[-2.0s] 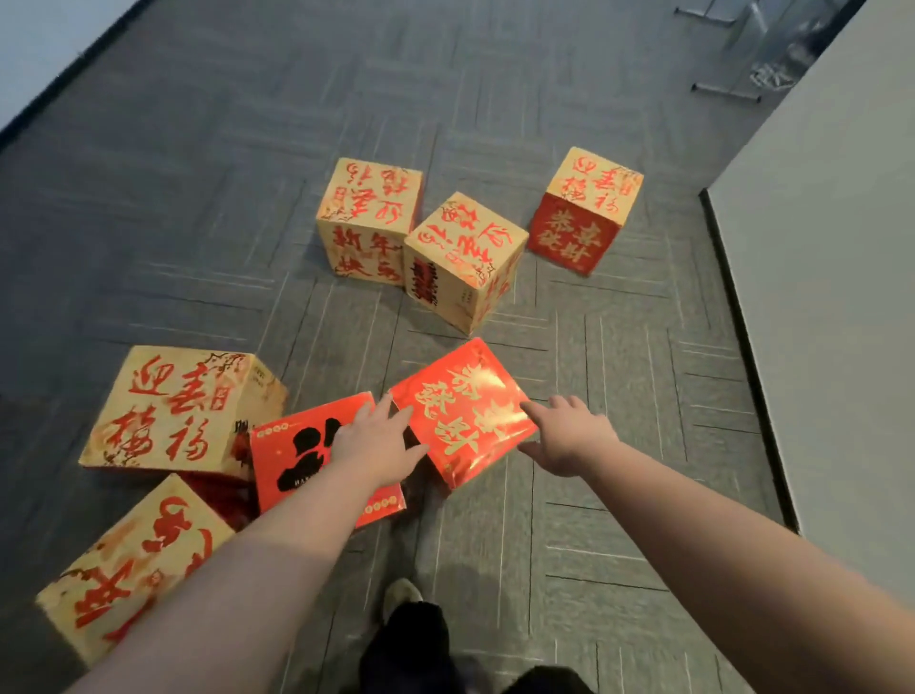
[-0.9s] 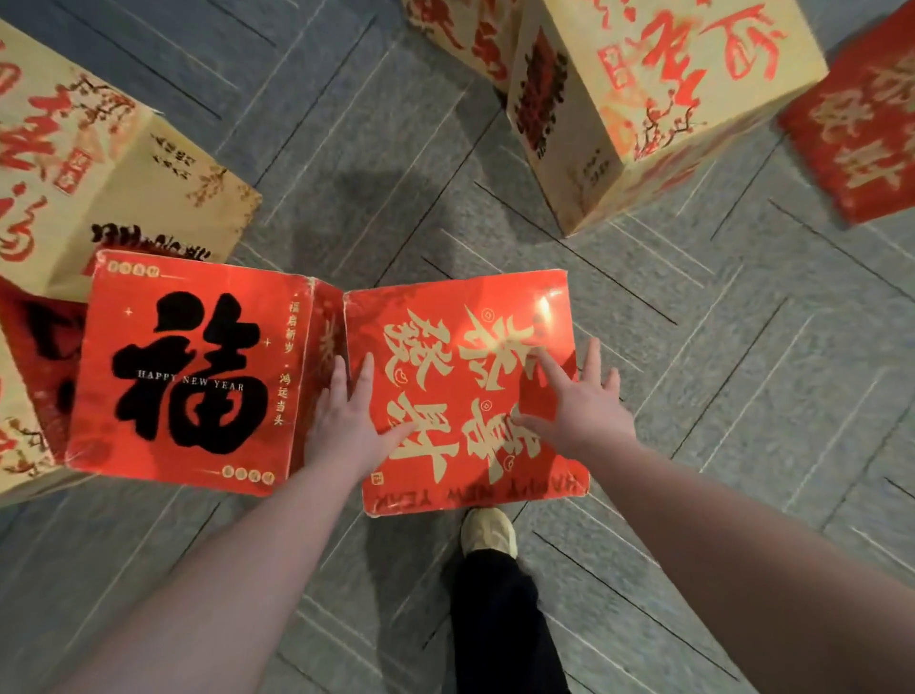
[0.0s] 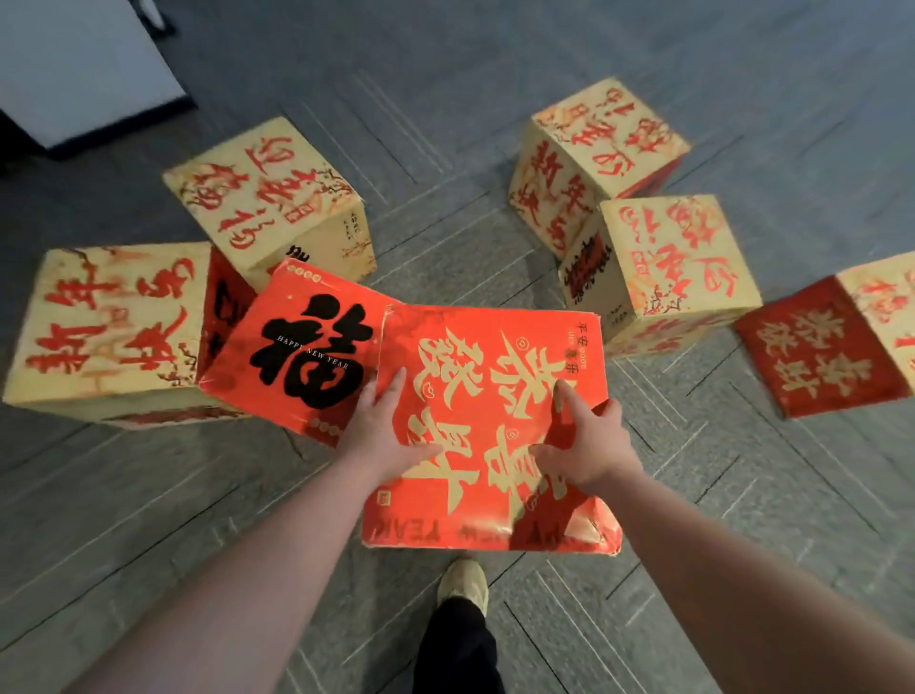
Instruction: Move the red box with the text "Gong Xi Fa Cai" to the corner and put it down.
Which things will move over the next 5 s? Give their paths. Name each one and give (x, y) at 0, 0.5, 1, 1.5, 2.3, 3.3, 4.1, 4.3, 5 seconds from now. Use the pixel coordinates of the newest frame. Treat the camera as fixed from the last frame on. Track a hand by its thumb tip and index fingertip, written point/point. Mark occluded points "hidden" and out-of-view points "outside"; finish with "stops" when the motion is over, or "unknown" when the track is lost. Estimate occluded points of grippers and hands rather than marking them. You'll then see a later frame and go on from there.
red box with gold Gong Xi Fa Cai text: (490, 426) outside hidden hidden hidden hidden hidden hidden hidden
left hand: (439, 442)/(397, 362) outside unknown
right hand: (534, 446)/(562, 378) outside/(369, 550) unknown

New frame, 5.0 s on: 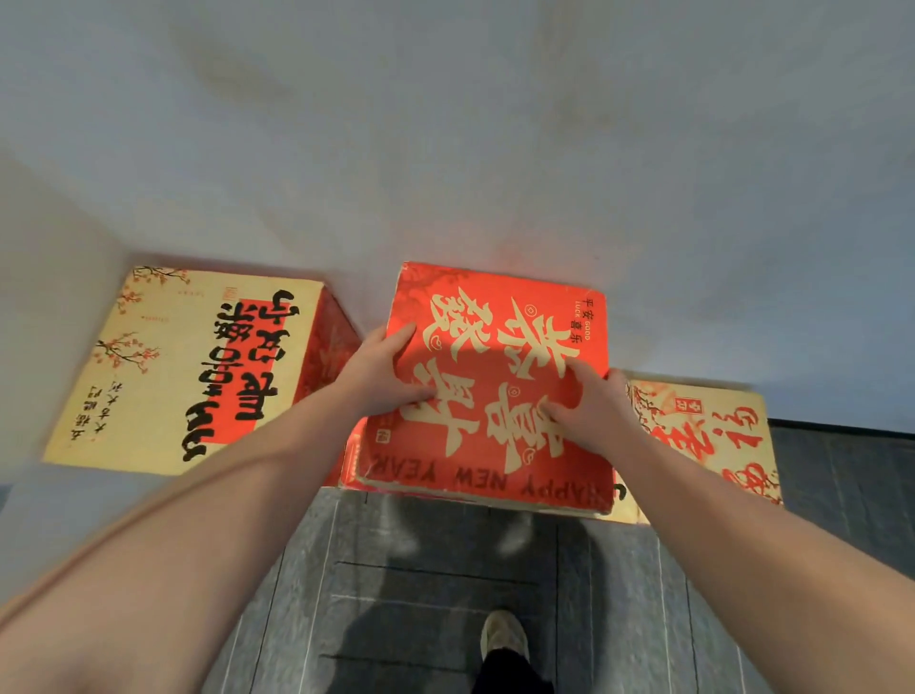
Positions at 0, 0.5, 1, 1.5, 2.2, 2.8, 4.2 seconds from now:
red box with gold Gong Xi Fa Cai text: (489, 386) (481, 397) (470, 403) (450, 401) (421, 401) (411, 398) hidden
left hand: (435, 388)/(407, 316) (425, 399)/(404, 330) (417, 405)/(395, 339) (394, 403)/(370, 341) (365, 403)/(339, 359) (351, 411)/(325, 365) unknown
right hand: (543, 394)/(566, 356) (530, 405)/(554, 366) (519, 412)/(541, 374) (499, 409)/(519, 374) (463, 407)/(481, 373) (455, 410)/(474, 373) unknown

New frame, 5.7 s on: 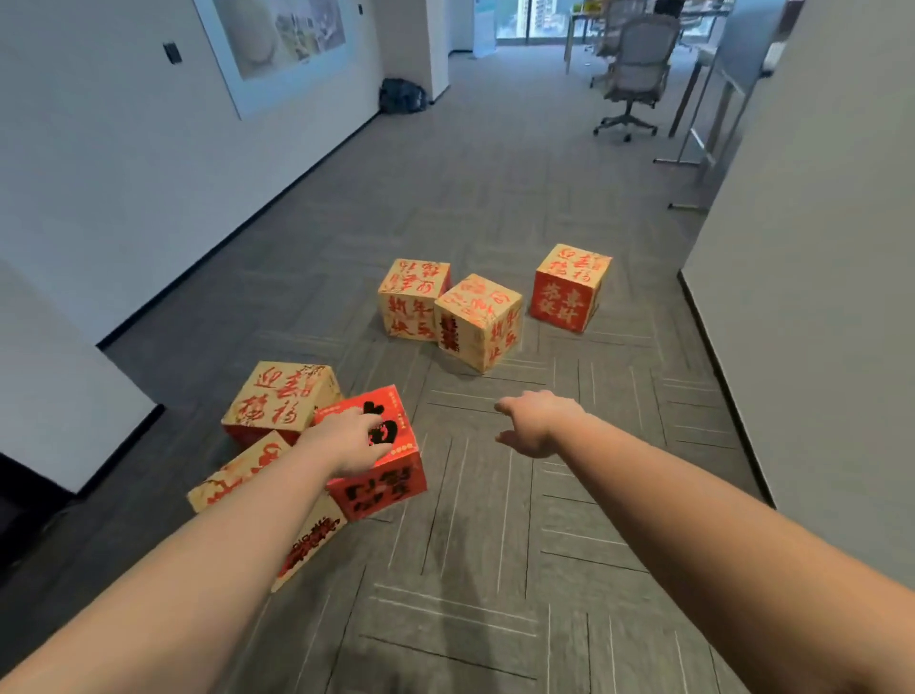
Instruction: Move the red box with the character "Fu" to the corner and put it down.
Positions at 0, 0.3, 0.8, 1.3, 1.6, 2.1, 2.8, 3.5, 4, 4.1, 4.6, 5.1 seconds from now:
red box with black Fu character: (375, 451) (375, 451) (375, 451) (375, 451) (375, 451) (374, 450) (373, 380) (32, 341) outside hidden hidden hidden
left hand: (394, 441)/(380, 413) (346, 393)/(336, 380) (343, 391)/(328, 377) (325, 422)/(310, 409) (332, 435)/(315, 418) (341, 443)/(321, 418) (341, 370)/(320, 348) outside unknown
right hand: (495, 435)/(498, 405) (415, 376)/(417, 361) (381, 381)/(383, 364) (375, 410)/(379, 392) (374, 423)/(376, 403) (378, 435)/(381, 406) (379, 366)/(383, 340) (70, 302)/(34, 256) outside unknown

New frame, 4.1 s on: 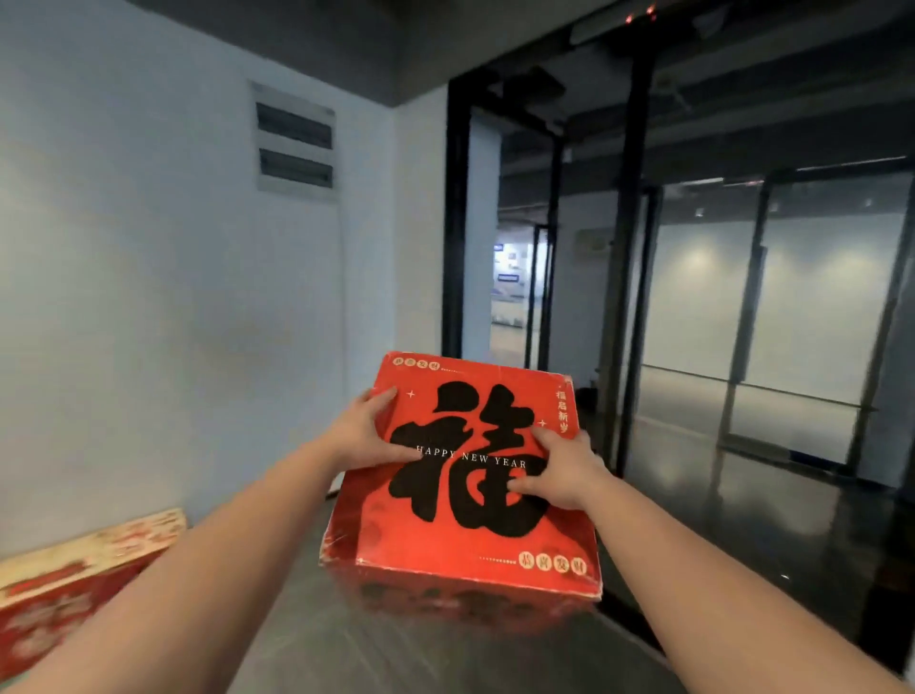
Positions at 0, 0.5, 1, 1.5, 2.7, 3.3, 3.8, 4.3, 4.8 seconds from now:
red box with black Fu character: (466, 484) outside outside outside outside (3, 444) (27, 440) (40, 478) (46, 491)
left hand: (419, 454)/(392, 386) outside outside outside outside outside outside (8, 489)/outside (14, 507)/outside
right hand: (506, 484)/(531, 423) (51, 493)/(98, 453) outside outside (3, 414)/(11, 411) (29, 436)/(40, 435) (52, 433)/(62, 430) (63, 470)/(70, 466) (71, 486)/(82, 479)

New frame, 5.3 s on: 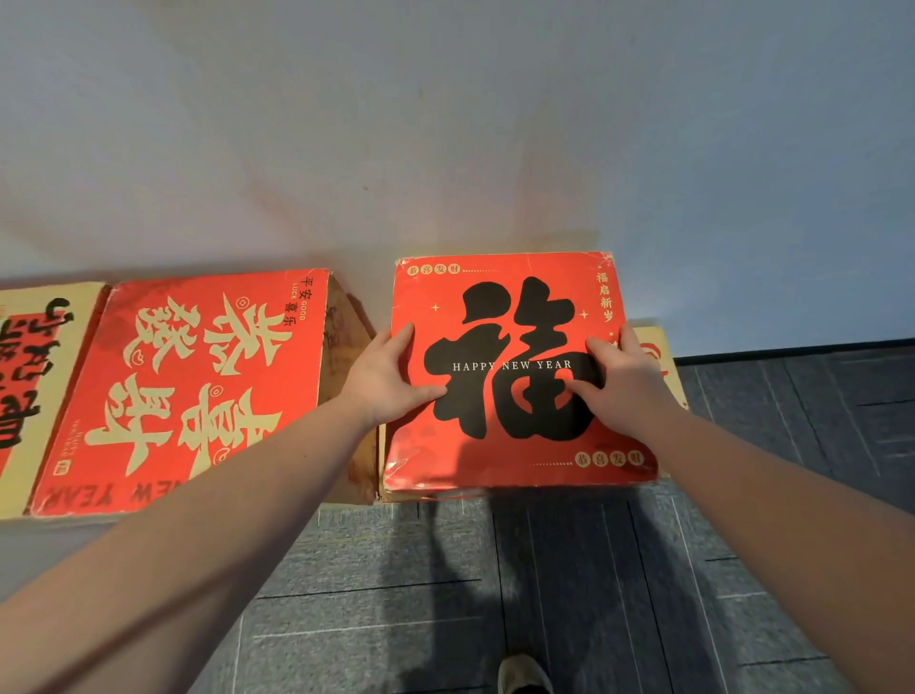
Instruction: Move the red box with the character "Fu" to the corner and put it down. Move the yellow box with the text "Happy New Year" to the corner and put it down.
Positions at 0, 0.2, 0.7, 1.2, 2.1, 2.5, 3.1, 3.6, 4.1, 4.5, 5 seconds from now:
red box with black Fu character: (515, 372) (504, 371) (476, 371) (451, 373) (431, 339) stops
left hand: (445, 387)/(410, 318) (435, 393)/(395, 323) (398, 389)/(370, 332) (372, 400)/(344, 335) outside unknown
right hand: (567, 384)/(585, 357) (553, 377)/(570, 353) (518, 374)/(533, 346) (496, 379)/(511, 338) (298, 339)/(322, 280) unknown

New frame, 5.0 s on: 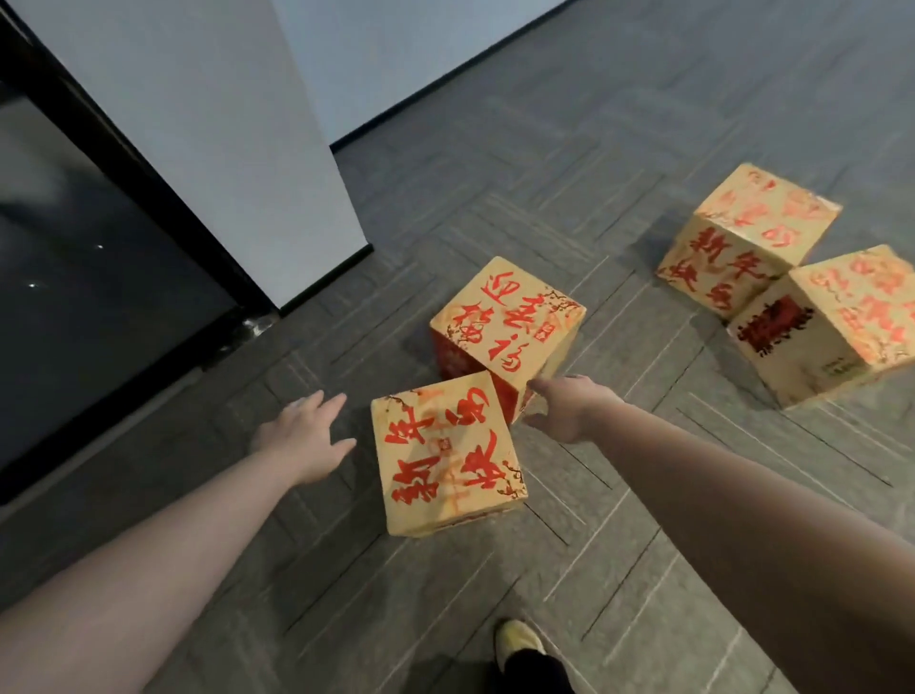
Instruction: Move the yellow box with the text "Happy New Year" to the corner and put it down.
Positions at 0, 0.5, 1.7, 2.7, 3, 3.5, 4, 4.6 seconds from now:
yellow box with red Happy New Year text: (446, 454) (446, 454) (417, 451) hidden hidden hidden hidden hidden
left hand: (354, 432)/(339, 384) (396, 468)/(370, 430) (372, 498)/(330, 451) unknown
right hand: (520, 415)/(527, 382) (480, 450)/(488, 406) (445, 461)/(437, 421) unknown

